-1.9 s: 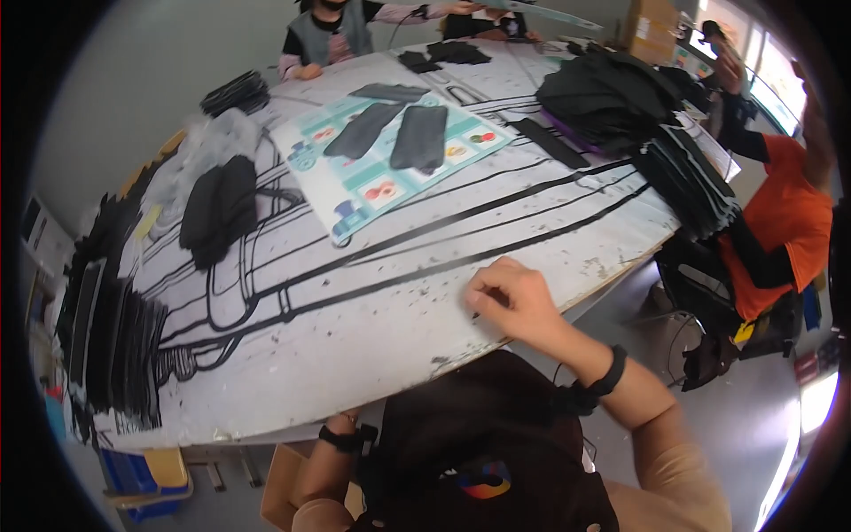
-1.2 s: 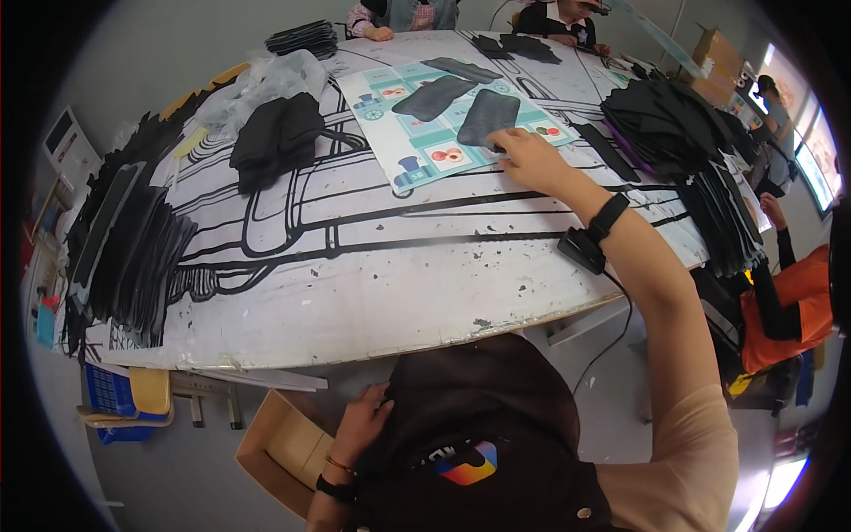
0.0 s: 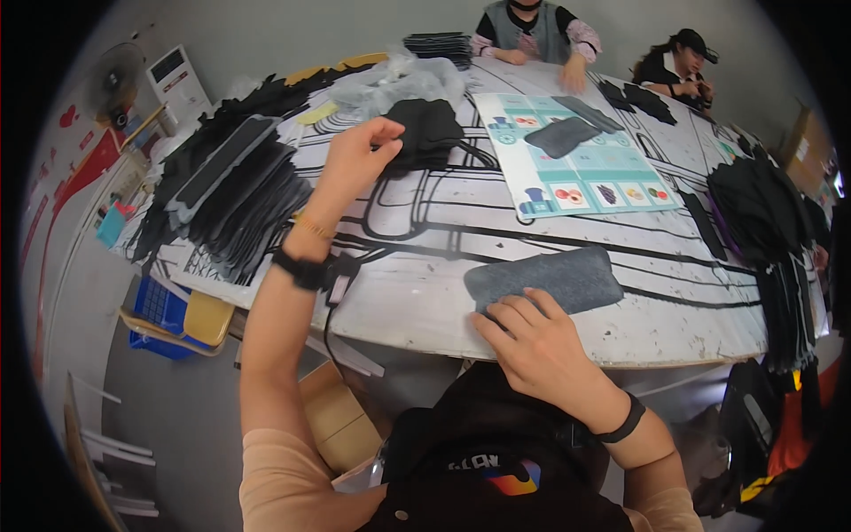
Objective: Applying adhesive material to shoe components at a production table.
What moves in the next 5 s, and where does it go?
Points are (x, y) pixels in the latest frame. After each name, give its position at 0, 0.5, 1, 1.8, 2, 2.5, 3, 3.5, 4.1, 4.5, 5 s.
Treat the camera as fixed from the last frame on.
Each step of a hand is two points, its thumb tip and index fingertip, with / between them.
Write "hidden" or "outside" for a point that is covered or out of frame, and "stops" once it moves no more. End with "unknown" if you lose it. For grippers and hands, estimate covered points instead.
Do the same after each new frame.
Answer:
grey glue-coated shoe panel: (544, 282) (540, 290) (538, 303) stops
black fabric strip: hidden hidden hidden (309, 60) (531, 293) (540, 316) (547, 293) stops
left hand: (399, 148)/(401, 135) (415, 151)/(397, 134) (392, 143)/(392, 137) (275, 121)/(275, 114) (370, 277)/(389, 245) (468, 347)/(475, 328) (478, 309)/(484, 300) (470, 312)/(480, 303) (471, 315)/(480, 306) (474, 314)/(481, 307) (477, 317)/(483, 310)
right hand: (506, 346)/(480, 320) (603, 296)/(603, 272) (613, 303)/(611, 281) (609, 303)/(607, 291) (601, 336)/(595, 325) (636, 332)/(623, 339) (617, 317)/(622, 323) (617, 320)/(621, 330) stops

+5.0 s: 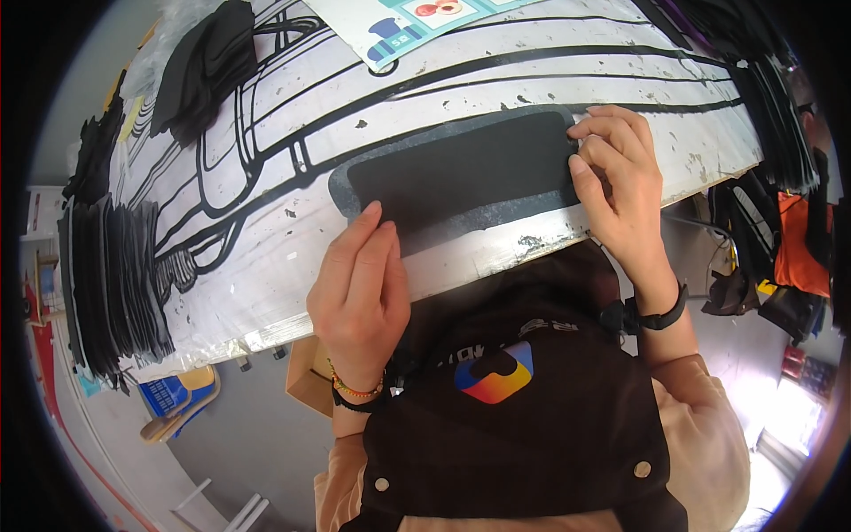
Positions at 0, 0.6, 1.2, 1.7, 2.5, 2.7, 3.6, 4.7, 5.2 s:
black fabric strip: (460, 168) (460, 173) (466, 172) (460, 176) (451, 181) (449, 184) (427, 179) (431, 171) (465, 149)
left hand: (384, 240)/(384, 229) (385, 241)/(386, 232) (385, 240)/(388, 229) (384, 235)/(388, 223) (316, 238)/(322, 209) (324, 236)/(330, 204) (352, 220)/(339, 199) (368, 219)/(362, 220) (365, 219)/(362, 218)
right hand: (575, 162)/(587, 169) (579, 178)/(590, 183) (582, 172)/(601, 166) (507, 224)/(494, 176) (476, 232)/(459, 191) (465, 218)/(456, 186) (396, 191)/(403, 175) (439, 177)/(450, 158) (489, 95)/(479, 110)

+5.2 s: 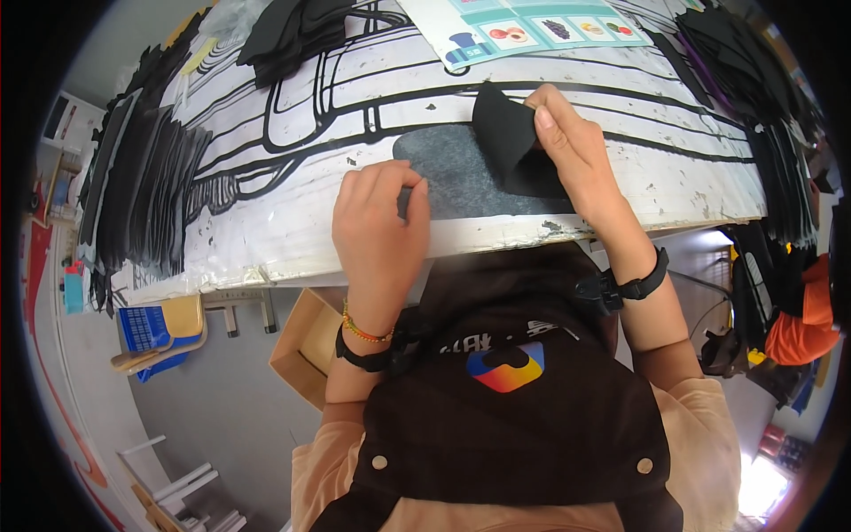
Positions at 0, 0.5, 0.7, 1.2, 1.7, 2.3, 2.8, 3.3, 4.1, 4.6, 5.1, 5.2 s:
black fabric strip: (513, 144) (597, 101) (565, 116) (522, 134) (494, 171) (499, 168) (590, 109) (500, 136) (492, 158) (497, 161) (515, 130) (493, 139)
left hand: (415, 186)/(414, 182) (417, 186)/(413, 184) (414, 188)/(412, 186) (414, 186)/(413, 183) (415, 176)/(411, 176) (420, 176)/(413, 177) (422, 185)/(414, 181) (421, 186)/(413, 180) (441, 185)/(416, 181) (437, 191)/(414, 181) stops
right hand: (542, 104)/(529, 118) (656, 92)/(632, 91) (618, 99)/(599, 110) (536, 111)/(538, 120) (495, 177)/(508, 170) (467, 195)/(489, 180) (622, 118)/(599, 154) (494, 151)/(521, 163) (489, 122)/(481, 116) (493, 124)/(493, 112) (522, 88)/(522, 84) (506, 98)/(508, 93)

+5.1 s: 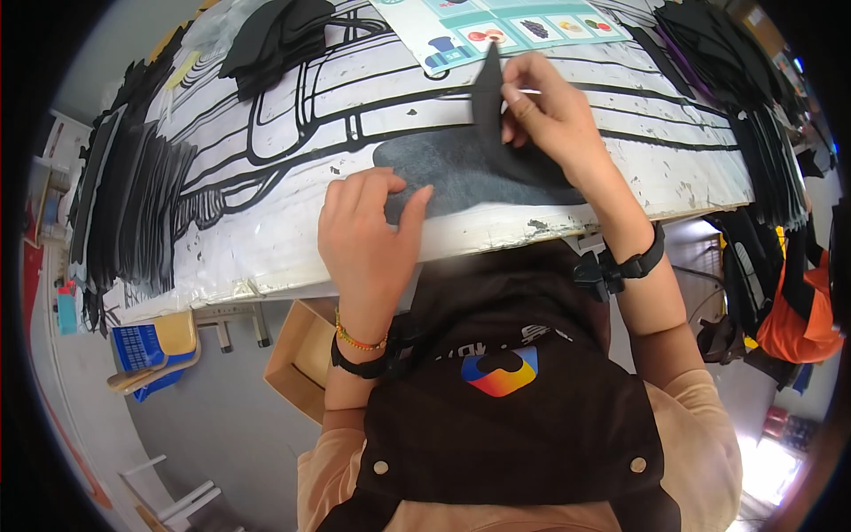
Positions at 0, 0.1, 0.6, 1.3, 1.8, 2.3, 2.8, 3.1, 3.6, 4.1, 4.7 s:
black fabric strip: (495, 130) (472, 140) (472, 149) (474, 158) (582, 101) (655, 116) (657, 114) (643, 104) (698, 127) (549, 166) (487, 153)
left hand: (419, 195)/(396, 187) (419, 195)/(395, 186) (416, 195)/(395, 187) (415, 194)/(393, 187) (408, 189)/(389, 181) (405, 185)/(391, 176) (461, 227)/(461, 218) (518, 232)/(532, 217) (524, 235)/(540, 219) (485, 260)/(455, 196) (357, 206)/(354, 199)
right hand: (500, 88)/(499, 84) (483, 99)/(486, 94) (479, 111)/(481, 104) (473, 117)/(467, 114) (595, 53)/(572, 56) (690, 71)/(664, 65) (671, 77)/(659, 66) (657, 67)/(642, 59) (716, 90)/(703, 82) (568, 127)/(575, 127) (565, 172)/(571, 148)

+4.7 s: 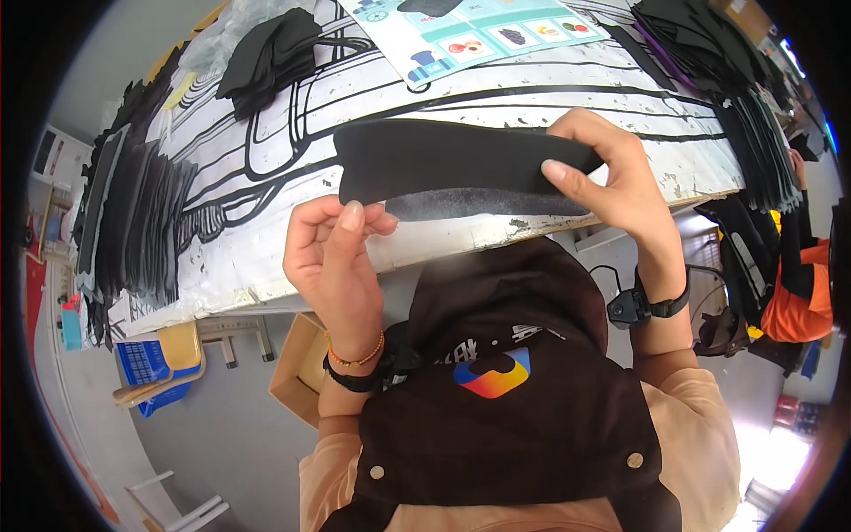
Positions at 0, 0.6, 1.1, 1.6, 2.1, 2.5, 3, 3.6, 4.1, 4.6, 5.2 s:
black fabric strip: (465, 157) (460, 134) (490, 162) (488, 166) (491, 168) (491, 177) (491, 178) (488, 176) (485, 178) (483, 180) (489, 176)
left hand: (347, 212)/(344, 205) (379, 197)/(343, 185) (410, 194)/(409, 180) (411, 196)/(407, 182) (408, 202)/(402, 195) (409, 206)/(403, 197) (412, 209)/(406, 199) (408, 204)/(404, 200) stops
right hand: (543, 170)/(549, 147) (560, 145)/(558, 89) (578, 172)/(579, 150) (574, 178)/(576, 161) (583, 181)/(584, 167) (584, 183)/(586, 168) (582, 183)/(583, 168) (576, 183)/(574, 170) (574, 191)/(567, 178) (568, 194)/(563, 154) (597, 176)/(608, 140)

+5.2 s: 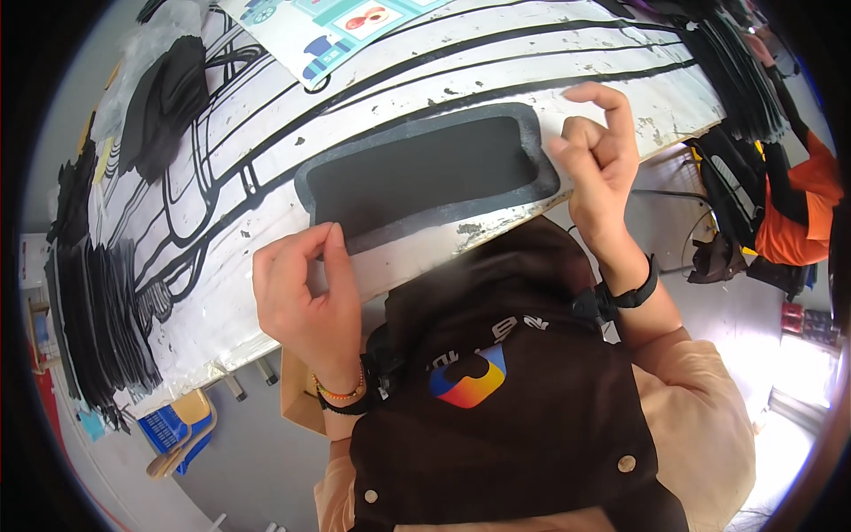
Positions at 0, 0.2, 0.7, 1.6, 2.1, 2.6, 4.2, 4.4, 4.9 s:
black fabric strip: (422, 170) (419, 170) (416, 171) (416, 180) (416, 180) (420, 177) (433, 163) (443, 102) (638, 50)
left hand: (330, 231)/(326, 230) (329, 229)/(325, 228) (341, 234)/(335, 231) (293, 241)/(274, 217) (289, 244)/(275, 221) (291, 235)/(285, 218) (262, 264)/(248, 237) (286, 229)/(276, 209) (296, 255)/(284, 235)
right hand: (555, 141)/(562, 93) (574, 137)/(578, 99) (432, 240)/(400, 191) (478, 194)/(447, 174) (526, 126)/(519, 109) (364, 242)/(355, 194) (316, 225)/(331, 201) (469, 54)/(470, 66) (713, 92)/(693, 88)

